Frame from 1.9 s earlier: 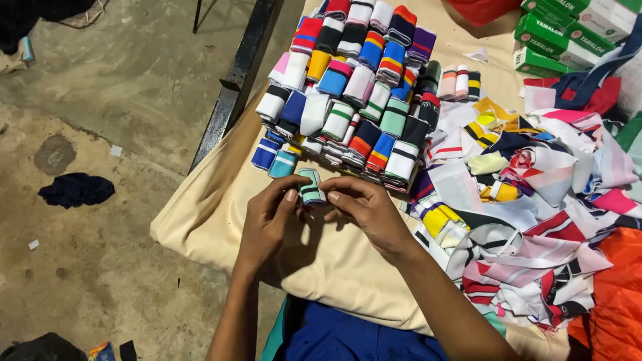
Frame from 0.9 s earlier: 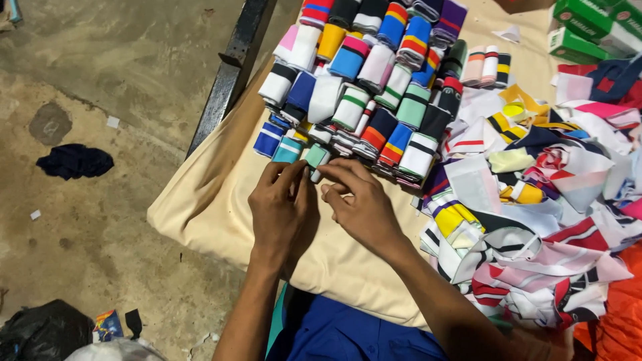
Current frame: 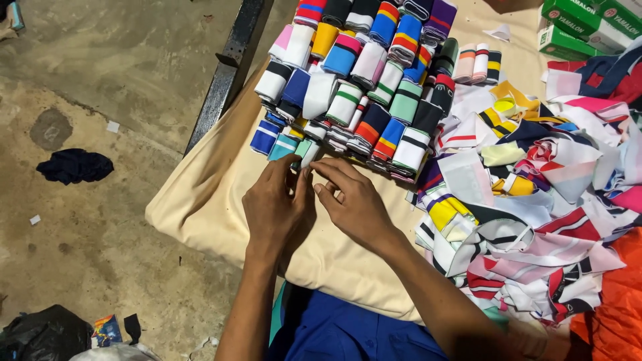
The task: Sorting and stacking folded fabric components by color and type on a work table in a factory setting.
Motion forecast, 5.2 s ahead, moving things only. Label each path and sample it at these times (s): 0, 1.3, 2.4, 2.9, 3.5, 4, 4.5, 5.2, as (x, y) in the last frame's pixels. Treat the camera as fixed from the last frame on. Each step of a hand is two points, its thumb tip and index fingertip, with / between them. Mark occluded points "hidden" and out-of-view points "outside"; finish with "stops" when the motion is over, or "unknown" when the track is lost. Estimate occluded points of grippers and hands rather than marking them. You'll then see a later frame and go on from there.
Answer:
black and red fabric roll: (442, 92) (436, 89) (345, 195) (329, 191) (338, 189) (337, 183) (324, 168) (324, 171)
left hand: (306, 169)/(299, 157) (315, 177)/(312, 169) (342, 211)/(339, 191) (323, 195)/(317, 179) (337, 208)/(331, 189) (330, 196)/(317, 179) (317, 190)/(307, 182) (314, 199)/(311, 182)
right hand: (320, 185)/(311, 167) (437, 99)/(443, 100) (352, 216)/(350, 179) (334, 205)/(335, 182) (338, 208)/(340, 182) (341, 193)/(344, 175) (328, 171)/(328, 164) (335, 190)/(320, 171)

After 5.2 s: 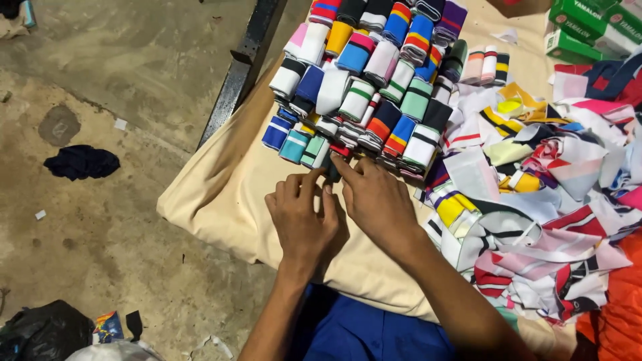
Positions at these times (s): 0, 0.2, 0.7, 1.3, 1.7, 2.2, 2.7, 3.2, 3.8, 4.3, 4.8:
dark fabric roll with yellow stripe: (502, 68) (502, 68) (502, 68) (500, 63) (520, 53) (404, 190) (364, 189) (358, 194) (357, 194) (362, 202) (357, 194)
left hand: (327, 189)/(325, 171) (330, 188)/(330, 165) (343, 185)/(332, 157) (340, 185)/(338, 173) (339, 185)/(340, 176) (361, 214)/(366, 207) (359, 202)/(353, 185) (350, 199)/(351, 183) (360, 203)/(356, 184) (356, 203)/(361, 199) (352, 197)/(350, 192)
right hand: (347, 181)/(332, 162) (347, 181)/(335, 156) (406, 205)/(384, 171) (503, 53)/(500, 68) (520, 51)/(531, 51) (410, 191)/(406, 174) (362, 196)/(366, 181) (367, 202)/(364, 173) (362, 206)/(362, 182) (362, 201)/(362, 185) (368, 192)/(372, 165)

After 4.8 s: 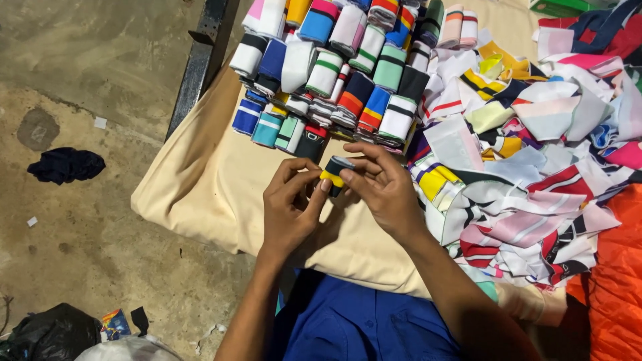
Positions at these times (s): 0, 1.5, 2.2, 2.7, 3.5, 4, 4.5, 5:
dark fabric roll with yellow stripe: (334, 176) (329, 151) (338, 148) stops
peach fabric roll with orange stripe: (450, 27) (450, 27) (450, 27) (451, 19) (365, 183) (355, 158) stops
left hand: (328, 180)/(327, 175) (321, 178)/(324, 173) (335, 180)/(325, 145) (334, 184)/(332, 159) (333, 183)/(342, 162) (336, 182)/(341, 163) (343, 181)/(347, 163) (340, 181)/(348, 157)
right hand: (344, 173)/(348, 145) (332, 168)/(333, 154) (511, 57)/(500, 43) (452, 31)/(456, 37) (374, 184)/(364, 165) (358, 167)/(356, 151) (355, 175)/(350, 150) (365, 185)/(350, 157)

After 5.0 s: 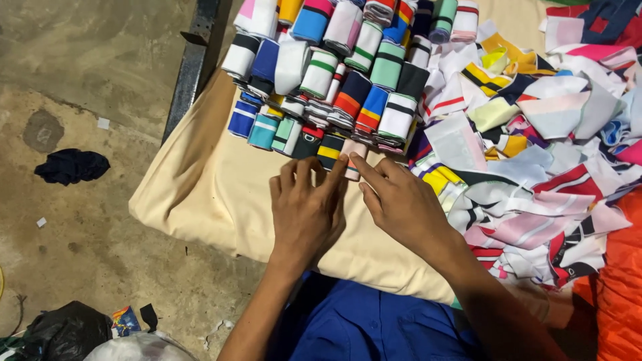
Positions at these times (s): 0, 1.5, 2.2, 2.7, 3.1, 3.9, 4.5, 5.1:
white fabric roll with red stripe: (465, 21) (495, 11) (373, 168) stops
left hand: (338, 182)/(346, 157) (348, 185)/(348, 161) (346, 189)/(358, 172) (357, 193)/(368, 175) (358, 192)/(371, 174) (372, 202)/(375, 169) (374, 204)/(378, 170) (376, 202)/(378, 164)
right hand: (365, 185)/(349, 157) (511, 2)/outside (377, 170)/(385, 167) (381, 174)/(377, 161) (379, 188)/(372, 167) (379, 192)/(376, 173) (379, 195)/(374, 176) (381, 196)/(375, 179)

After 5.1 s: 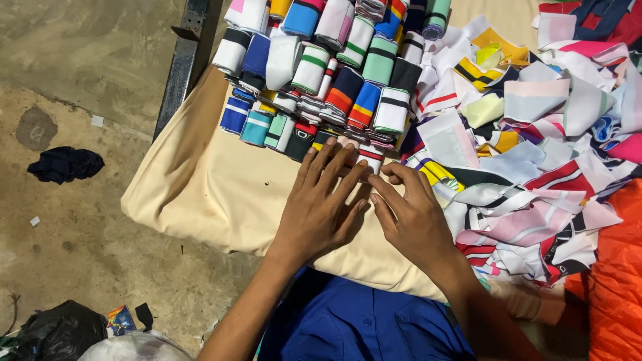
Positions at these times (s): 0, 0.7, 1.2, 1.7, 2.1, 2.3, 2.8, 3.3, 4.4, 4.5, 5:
green fabric roll with dark stripe: (436, 18) (436, 18) (436, 18) (466, 16) (390, 187) (378, 193) (371, 200) (371, 204) (369, 165) stops
left hand: (368, 200)/(370, 162) (364, 196)/(368, 164) (360, 194)/(362, 171) (358, 192)/(359, 173) (360, 209)/(365, 202) (367, 210)/(362, 193) (362, 205)/(361, 188) (364, 210)/(368, 196) (361, 182)/(355, 169) stops
right hand: (374, 194)/(368, 176) (406, 193)/(397, 181) (467, 2)/(465, 18) (476, 3)/outside (390, 193)/(399, 167) (376, 194)/(387, 176) (368, 210)/(370, 186) (371, 208)/(372, 186) (373, 168)/(380, 163) (371, 170)/(373, 162) (372, 179)/(377, 162)

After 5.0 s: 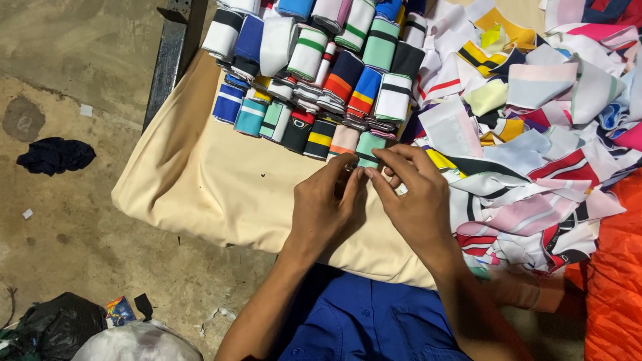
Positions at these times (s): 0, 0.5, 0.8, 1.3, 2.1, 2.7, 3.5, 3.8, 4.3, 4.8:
pale pink fabric roll with black stripe: (413, 30) (413, 30) (413, 30) (414, 25) (421, 111) (355, 182) (337, 149) (346, 143) stops
left hand: (359, 170)/(358, 157) (358, 176)/(367, 152) (360, 175)/(363, 153) (357, 177)/(363, 157) (345, 180)/(346, 169) (350, 189)/(338, 167) (335, 151)/(334, 145) (344, 146)/(338, 139) (335, 150)/(341, 128) (335, 157)/(348, 139)
right hand: (371, 168)/(376, 150) (373, 173)/(373, 152) (458, 66)/(447, 78) (408, 27)/(420, 25) (427, 114)/(440, 72) (358, 183)/(360, 153) (385, 166)/(384, 151) (396, 172)/(393, 161) (363, 174)/(349, 148) (387, 180)/(362, 166)

